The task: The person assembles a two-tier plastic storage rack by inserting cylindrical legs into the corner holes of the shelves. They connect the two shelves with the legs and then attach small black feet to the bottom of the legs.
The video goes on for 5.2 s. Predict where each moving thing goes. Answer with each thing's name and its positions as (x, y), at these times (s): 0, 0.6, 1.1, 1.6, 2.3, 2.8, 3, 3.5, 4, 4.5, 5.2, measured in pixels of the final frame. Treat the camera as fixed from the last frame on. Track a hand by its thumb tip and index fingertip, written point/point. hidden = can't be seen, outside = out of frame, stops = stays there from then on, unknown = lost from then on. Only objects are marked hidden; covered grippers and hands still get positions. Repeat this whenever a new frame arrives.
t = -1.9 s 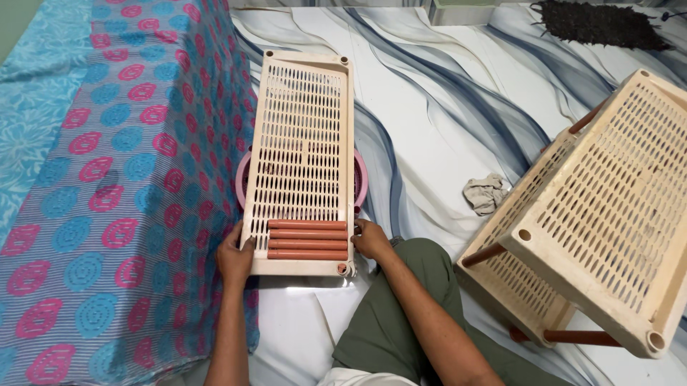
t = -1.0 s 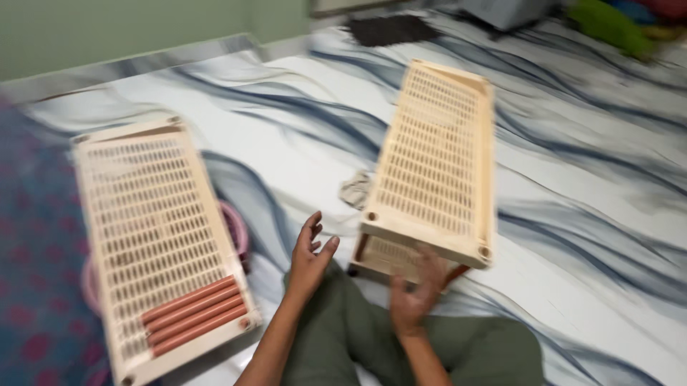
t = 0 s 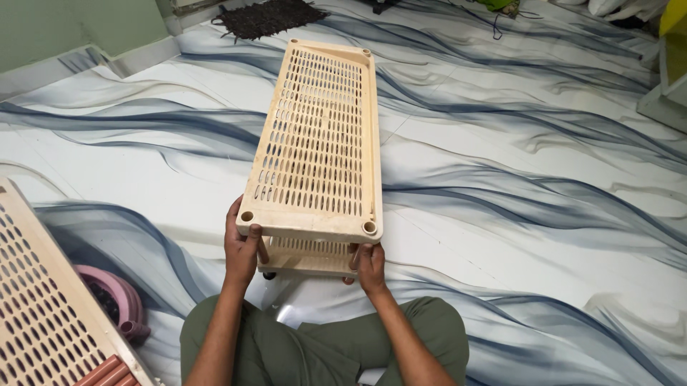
beige slotted shelf tray: (319, 139) (316, 144) (327, 122) (336, 125) (352, 108) (352, 107) (354, 114) (340, 110) (357, 112) (391, 113) (415, 115)
beige shelf with orange legs: (313, 220) (311, 223) (322, 215) (326, 233) (356, 245) (361, 237) (361, 249) (353, 242) (365, 244) (369, 237) (411, 244)
left hand: (259, 221)/(243, 196) (247, 226)/(235, 200) (289, 218)/(279, 209) (354, 180)/(373, 193) (413, 156)/(406, 141) (407, 155)/(411, 142) (415, 171)/(415, 150) (414, 145)/(412, 125) (410, 192)/(431, 112) (326, 199)/(323, 209) (370, 213)/(372, 198)
right hand: (367, 242)/(355, 243) (347, 258)/(347, 246) (356, 229)/(352, 246) (386, 237)/(372, 252) (413, 203)/(404, 232) (410, 203)/(407, 217) (435, 230)/(398, 241) (411, 228)/(399, 243) (431, 225)/(415, 218) (484, 226)/(467, 214) (365, 249)/(356, 229)

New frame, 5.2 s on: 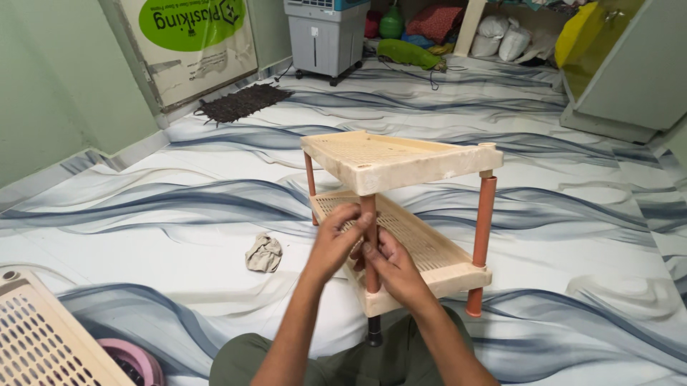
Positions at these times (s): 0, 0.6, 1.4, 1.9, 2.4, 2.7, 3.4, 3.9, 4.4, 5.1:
beige slotted shelf tray: (386, 153) (408, 178) (386, 166) (388, 159) (386, 162) (375, 147) (384, 164) (379, 165) (390, 155) (358, 174)
beige shelf with orange legs: (399, 241) (380, 275) (392, 266) (401, 256) (401, 259) (374, 257) (391, 256) (375, 244) (382, 228) (347, 228)
left hand: (363, 216)/(363, 207) (384, 188)/(382, 164) (366, 174)/(359, 164) (366, 174)/(359, 166) (362, 174)/(356, 165) (352, 162)/(351, 153) (372, 183)/(367, 171) (345, 210)/(318, 171) (341, 226)/(349, 237) (348, 249)/(342, 253)
right hand: (364, 247)/(356, 237) (358, 253)/(332, 278) (368, 219)/(344, 242) (347, 224)/(349, 242) (348, 231)/(339, 250) (319, 277)/(327, 289) (379, 240)/(357, 252) (415, 220)/(387, 231) (440, 183)/(393, 200) (491, 211)/(469, 209)

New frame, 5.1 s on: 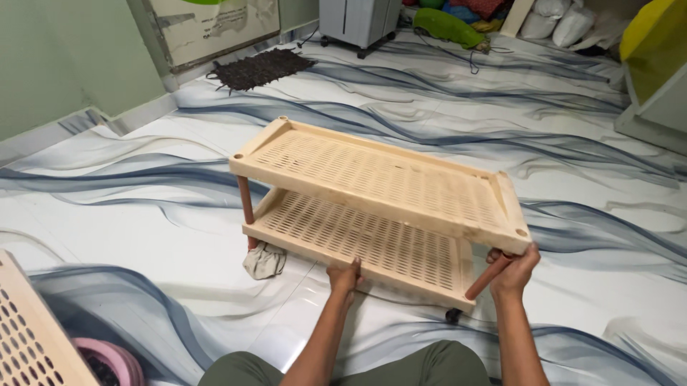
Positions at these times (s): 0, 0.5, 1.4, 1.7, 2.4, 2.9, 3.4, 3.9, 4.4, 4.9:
beige slotted shelf tray: (378, 177) (392, 193) (389, 192) (387, 178) (369, 202) (394, 193) (427, 200) (447, 232) (442, 222) (447, 220)
beige shelf with orange legs: (360, 238) (372, 252) (370, 255) (377, 244) (424, 263) (426, 262) (429, 282) (435, 335) (444, 325) (445, 335)
left hand: (358, 258)/(350, 261) (321, 256)/(316, 256) (254, 215)/(255, 221) (281, 253)/(278, 254) (358, 282)/(353, 303) (374, 293)/(349, 303) (348, 265)/(338, 226) (399, 240)/(412, 229) (394, 237)/(401, 224) (402, 234)/(411, 227)
right hand: (538, 244)/(509, 236) (528, 297)/(520, 293) (382, 290)/(415, 290) (358, 294)/(381, 271) (361, 310)/(361, 281) (362, 314)/(370, 285) (353, 307)/(350, 293) (437, 336)/(397, 350) (409, 303)/(392, 320) (436, 333)/(383, 340)

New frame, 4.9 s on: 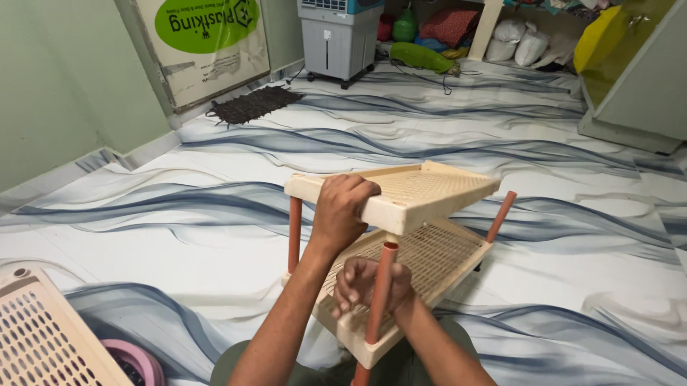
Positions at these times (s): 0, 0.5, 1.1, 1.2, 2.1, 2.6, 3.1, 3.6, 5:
beige slotted shelf tray: (403, 188) (396, 179) (382, 178) (374, 181) (372, 179) (381, 184) (379, 178) (387, 190) (366, 176)
beige shelf with orange legs: (403, 270) (412, 254) (398, 240) (394, 237) (364, 245) (371, 249) (363, 239) (373, 276) (360, 243)
left hand: (370, 202)/(375, 195) (369, 203)/(369, 193) (343, 224)/(357, 200) (341, 228)/(353, 206) (321, 268)/(308, 246) (331, 265)/(329, 255) (325, 240)/(330, 238) (340, 211)/(343, 173) (357, 193)/(355, 186)
right hand: (395, 268)/(356, 280) (364, 256)/(362, 265) (354, 252)/(358, 250) (356, 254)/(359, 250) (391, 269)/(399, 267) (335, 272)/(344, 254) (336, 235)/(332, 233) (346, 250)/(339, 242) (345, 248)/(345, 260)

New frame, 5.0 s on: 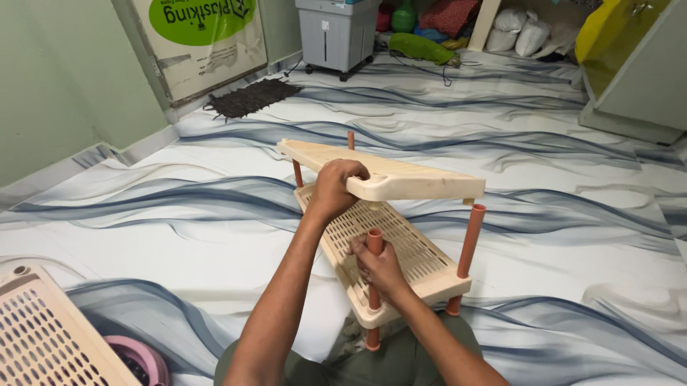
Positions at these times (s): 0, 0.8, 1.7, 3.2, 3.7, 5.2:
beige slotted shelf tray: (376, 169) (334, 190) (329, 197) (103, 313) (89, 317) (132, 291)
beige shelf with orange legs: (370, 236) (362, 244) (338, 232) stops
left hand: (367, 187)/(365, 179) (308, 232)/(308, 236) (266, 244)/(289, 240) outside outside outside
right hand: (355, 242)/(354, 253) (351, 276)/(349, 271) (390, 245)/(379, 242) (190, 343)/(190, 331) (204, 360)/(207, 354) (290, 272)/(269, 270)

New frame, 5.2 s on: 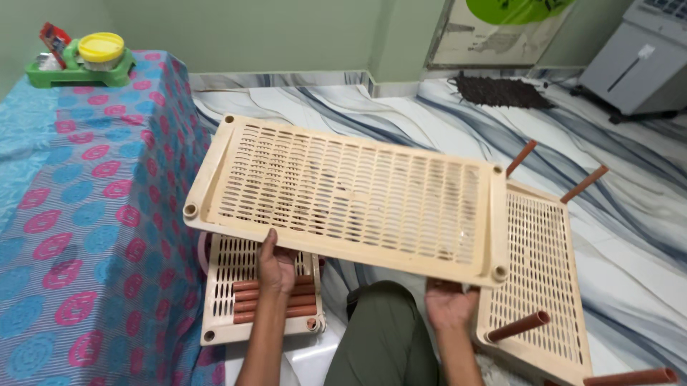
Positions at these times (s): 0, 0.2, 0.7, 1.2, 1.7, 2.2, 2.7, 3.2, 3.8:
beige slotted shelf tray: (349, 195) (367, 188) (350, 213) (335, 234) (278, 219) (265, 215) (263, 212) (256, 217) (256, 217)
left hand: (270, 230)/(279, 225) (298, 237)/(305, 230) (269, 261)/(293, 250) (264, 245)/(274, 228) (219, 259)/(222, 244) (218, 260)/(211, 245) (221, 251)/(200, 237) (337, 222)/(353, 221) (477, 268)/(469, 271)
right hand: (474, 274)/(456, 258) (418, 270)/(403, 253) (425, 227)/(413, 220) (400, 212)/(387, 215) (326, 201)/(325, 194) (313, 204)/(314, 193) (325, 210)/(322, 212) (342, 240)/(340, 221) (500, 333)/(510, 327)

